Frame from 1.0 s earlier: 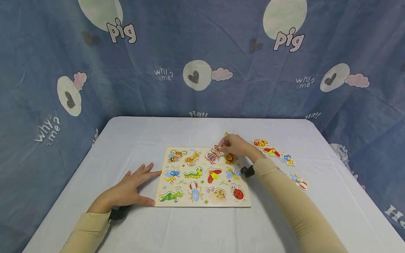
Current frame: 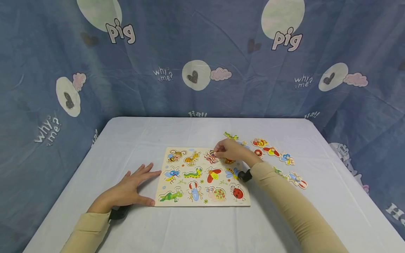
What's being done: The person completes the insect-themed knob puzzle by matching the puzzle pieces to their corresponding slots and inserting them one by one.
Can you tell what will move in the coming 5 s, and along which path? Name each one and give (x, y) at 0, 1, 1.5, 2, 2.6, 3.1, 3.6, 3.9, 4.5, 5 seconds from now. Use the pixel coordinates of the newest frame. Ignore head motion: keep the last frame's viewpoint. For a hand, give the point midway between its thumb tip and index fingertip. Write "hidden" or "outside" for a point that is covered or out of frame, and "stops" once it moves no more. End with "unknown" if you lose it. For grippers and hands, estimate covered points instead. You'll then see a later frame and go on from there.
right hand: (209, 155) (206, 157) (206, 157) (206, 157) (210, 151) (221, 142) (236, 136) (242, 136) (252, 140) (252, 141)

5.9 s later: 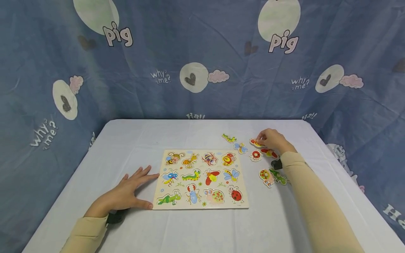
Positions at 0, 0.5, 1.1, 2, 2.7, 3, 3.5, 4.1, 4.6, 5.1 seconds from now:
yellow and red round bug puzzle piece: (258, 143) (259, 142) (256, 142) (256, 142) (254, 143) (253, 142) (252, 145) (251, 148) (247, 149) (244, 149)
right hand: (251, 142) (253, 141) (252, 143) (251, 142) (250, 143) (249, 142) (248, 145) (246, 147) (243, 148) (239, 148)

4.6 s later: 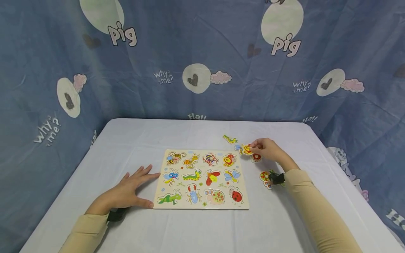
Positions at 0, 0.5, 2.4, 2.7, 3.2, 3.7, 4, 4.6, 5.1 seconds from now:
yellow and red round bug puzzle piece: (248, 150) (246, 150) (230, 159) stops
right hand: (244, 149) (240, 149) (227, 158) (226, 158) (225, 158) (224, 159) (224, 159) (224, 159) (231, 158)

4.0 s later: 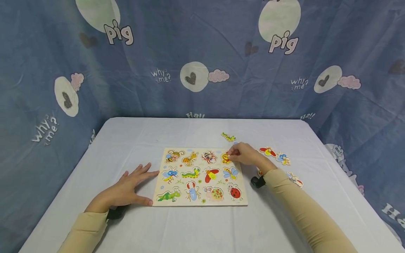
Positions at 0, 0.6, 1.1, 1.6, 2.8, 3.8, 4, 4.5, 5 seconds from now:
right hand: (222, 157) (223, 157) (230, 156) (245, 155) (274, 157) (275, 157) stops

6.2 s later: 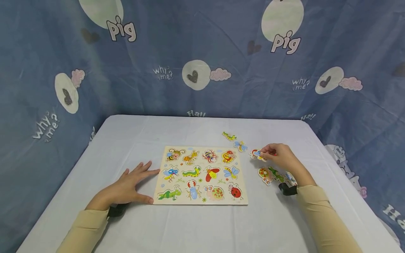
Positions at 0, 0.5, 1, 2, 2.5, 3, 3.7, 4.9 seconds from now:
blue mosquito puzzle piece: (259, 155) (246, 154) (231, 154) (207, 159) (191, 163) (179, 169) (170, 173) (169, 174)
right hand: (254, 154) (241, 153) (226, 154) (201, 159) (187, 162) (175, 168) (164, 173) (163, 175)

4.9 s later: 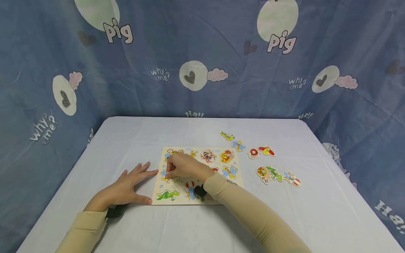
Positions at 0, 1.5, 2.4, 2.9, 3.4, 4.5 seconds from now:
right hand: (161, 175) (186, 147) (220, 133) (223, 136) (221, 137) (216, 137)

